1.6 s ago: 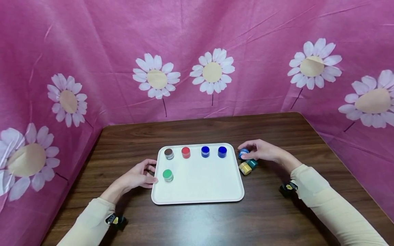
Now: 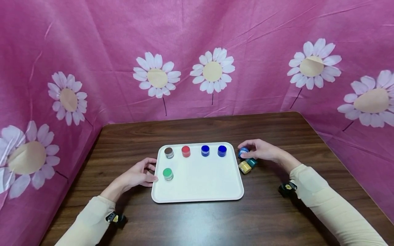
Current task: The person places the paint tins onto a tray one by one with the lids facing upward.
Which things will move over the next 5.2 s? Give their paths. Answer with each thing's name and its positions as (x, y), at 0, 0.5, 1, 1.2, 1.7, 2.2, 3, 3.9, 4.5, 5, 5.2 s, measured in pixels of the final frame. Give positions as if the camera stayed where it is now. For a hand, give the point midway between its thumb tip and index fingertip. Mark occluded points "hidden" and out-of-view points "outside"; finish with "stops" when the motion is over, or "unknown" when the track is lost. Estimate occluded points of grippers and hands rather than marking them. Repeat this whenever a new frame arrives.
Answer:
light blue paint tin: (243, 154) (243, 153) (243, 152) (244, 150) (240, 146) (233, 146) (219, 148) (203, 153) (196, 158) (193, 166) (193, 166)
right hand: (245, 153) (245, 152) (246, 150) (246, 148) (243, 144) (236, 144) (221, 147) (206, 153) (196, 159) (193, 170) (192, 170)

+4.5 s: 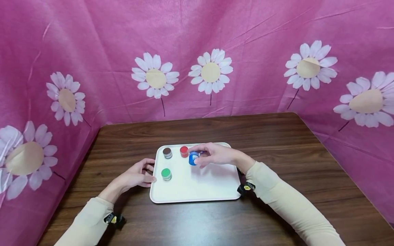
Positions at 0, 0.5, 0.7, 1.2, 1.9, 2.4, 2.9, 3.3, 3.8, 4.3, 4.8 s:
light blue paint tin: (194, 159) (192, 166) (191, 166) (192, 168) (187, 171) stops
right hand: (194, 159) (191, 170) (190, 170) (191, 174) (187, 177) stops

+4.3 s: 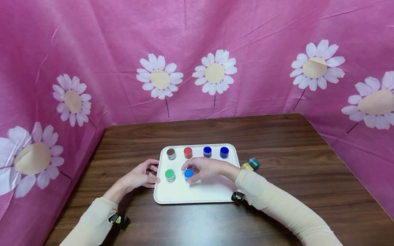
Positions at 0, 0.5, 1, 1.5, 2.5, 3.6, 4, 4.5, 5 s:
right hand: (189, 179) (189, 178) (195, 175) (213, 166) (258, 164) (257, 166) (257, 166) (257, 167) (257, 164)

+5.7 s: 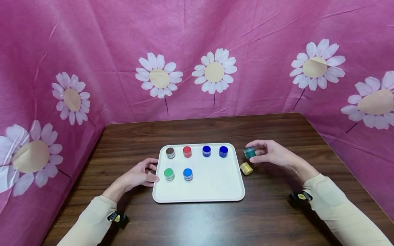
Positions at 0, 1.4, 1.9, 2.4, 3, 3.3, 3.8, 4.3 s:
dark green paint tin: (249, 153) (230, 152) (222, 156) (214, 163) (209, 169) (209, 171) (209, 173) (209, 175)
right hand: (253, 156) (232, 157) (223, 160) (215, 166) (210, 174) (209, 176) (209, 178) (210, 179)

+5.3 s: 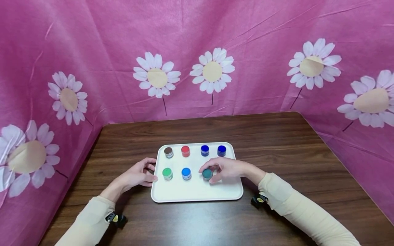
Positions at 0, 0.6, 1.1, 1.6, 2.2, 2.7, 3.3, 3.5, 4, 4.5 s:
right hand: (208, 179) (209, 180) (209, 180) (208, 178) (211, 167) (239, 156) (249, 167) (247, 169) stops

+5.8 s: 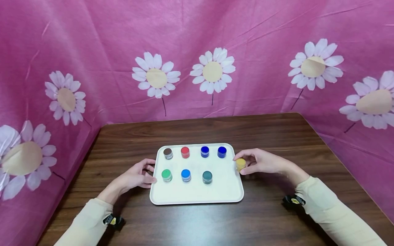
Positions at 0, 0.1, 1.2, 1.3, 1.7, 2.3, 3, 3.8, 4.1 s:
yellow paint tin: (240, 164) (237, 165) (225, 175) stops
right hand: (242, 169) (240, 169) (228, 180) stops

